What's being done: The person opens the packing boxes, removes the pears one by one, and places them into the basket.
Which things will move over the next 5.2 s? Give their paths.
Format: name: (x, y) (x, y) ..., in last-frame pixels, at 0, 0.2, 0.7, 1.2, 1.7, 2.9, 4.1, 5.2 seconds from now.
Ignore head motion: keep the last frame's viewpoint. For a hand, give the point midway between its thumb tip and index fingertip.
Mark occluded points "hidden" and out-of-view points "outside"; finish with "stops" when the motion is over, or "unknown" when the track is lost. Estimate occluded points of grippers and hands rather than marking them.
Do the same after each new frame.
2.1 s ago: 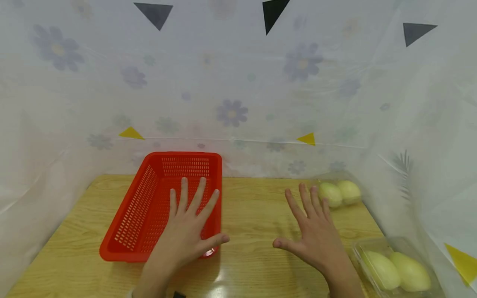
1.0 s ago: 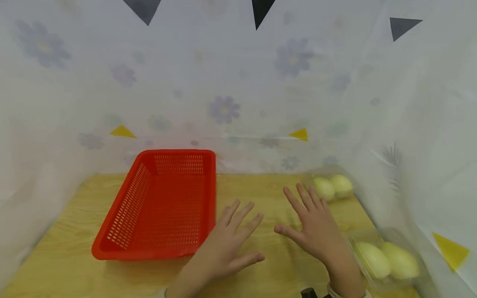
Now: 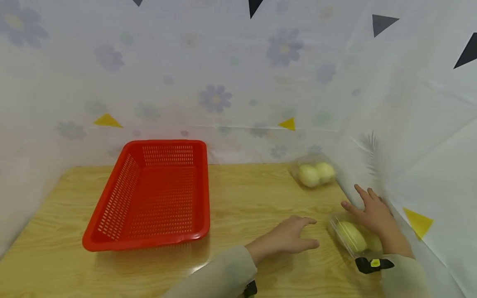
clear plastic box of pears: (358, 237) (358, 237) (358, 235) (330, 228) (301, 224) (255, 210) (250, 210) (245, 209)
left hand: (319, 233) (319, 231) (325, 226) (327, 225) (297, 227) (255, 215) (253, 217) (247, 214)
right hand: (350, 194) (352, 194) (359, 200) (338, 202) (306, 200) (268, 195) (262, 196) (257, 195)

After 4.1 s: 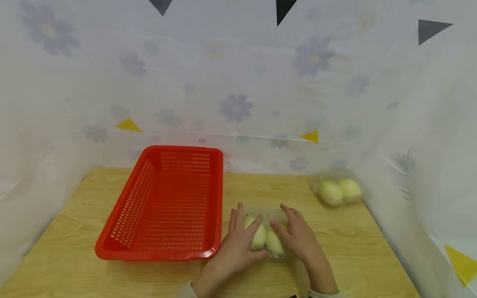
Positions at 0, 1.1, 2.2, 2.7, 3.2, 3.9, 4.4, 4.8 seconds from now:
clear plastic box of pears: (265, 233) (260, 232) (262, 231) (261, 228) (260, 230) (260, 228) (255, 228) (252, 226)
left hand: (268, 235) (262, 231) (266, 232) (277, 231) (277, 263) (278, 260) (274, 253) (275, 252)
right hand: (278, 212) (274, 211) (266, 229) (268, 230) (267, 230) (271, 232) (264, 231) (264, 230)

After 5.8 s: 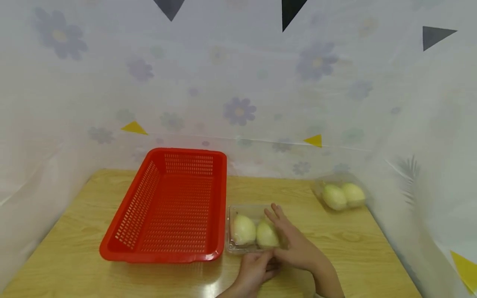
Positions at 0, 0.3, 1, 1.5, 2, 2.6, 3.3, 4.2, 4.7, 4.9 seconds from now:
right hand: (272, 228) (287, 211) (288, 216) (289, 225) (285, 226) (285, 227) (286, 229) stops

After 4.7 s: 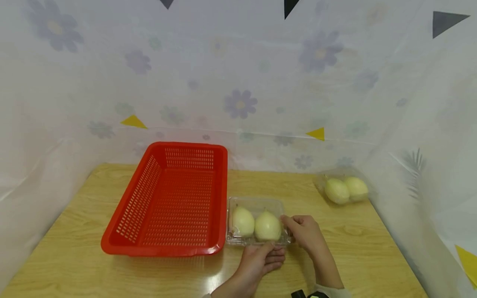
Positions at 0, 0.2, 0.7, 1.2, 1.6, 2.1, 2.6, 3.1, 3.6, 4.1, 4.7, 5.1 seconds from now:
left hand: (281, 246) (281, 246) (282, 247) (282, 246) (276, 245) (271, 244) (269, 243) stops
right hand: (288, 225) (289, 226) (289, 226) (286, 223) (286, 223) (288, 223) (291, 223) (293, 221) (282, 209) (268, 225) (273, 225) (274, 225)

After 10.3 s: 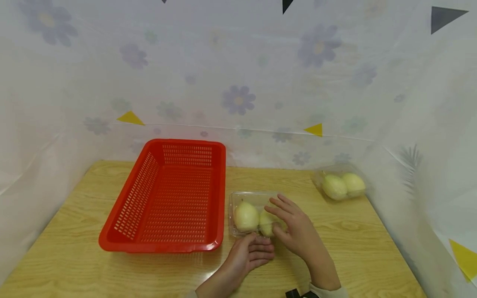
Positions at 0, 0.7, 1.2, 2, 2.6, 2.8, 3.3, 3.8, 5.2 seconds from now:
left hand: (265, 238) (266, 239) (266, 239) (267, 239) (267, 239) (267, 240) (268, 241) (268, 241) (277, 248)
right hand: (274, 213) (278, 205) (287, 198) (292, 196) (289, 198) (289, 199) (287, 196) (287, 191) (284, 196)

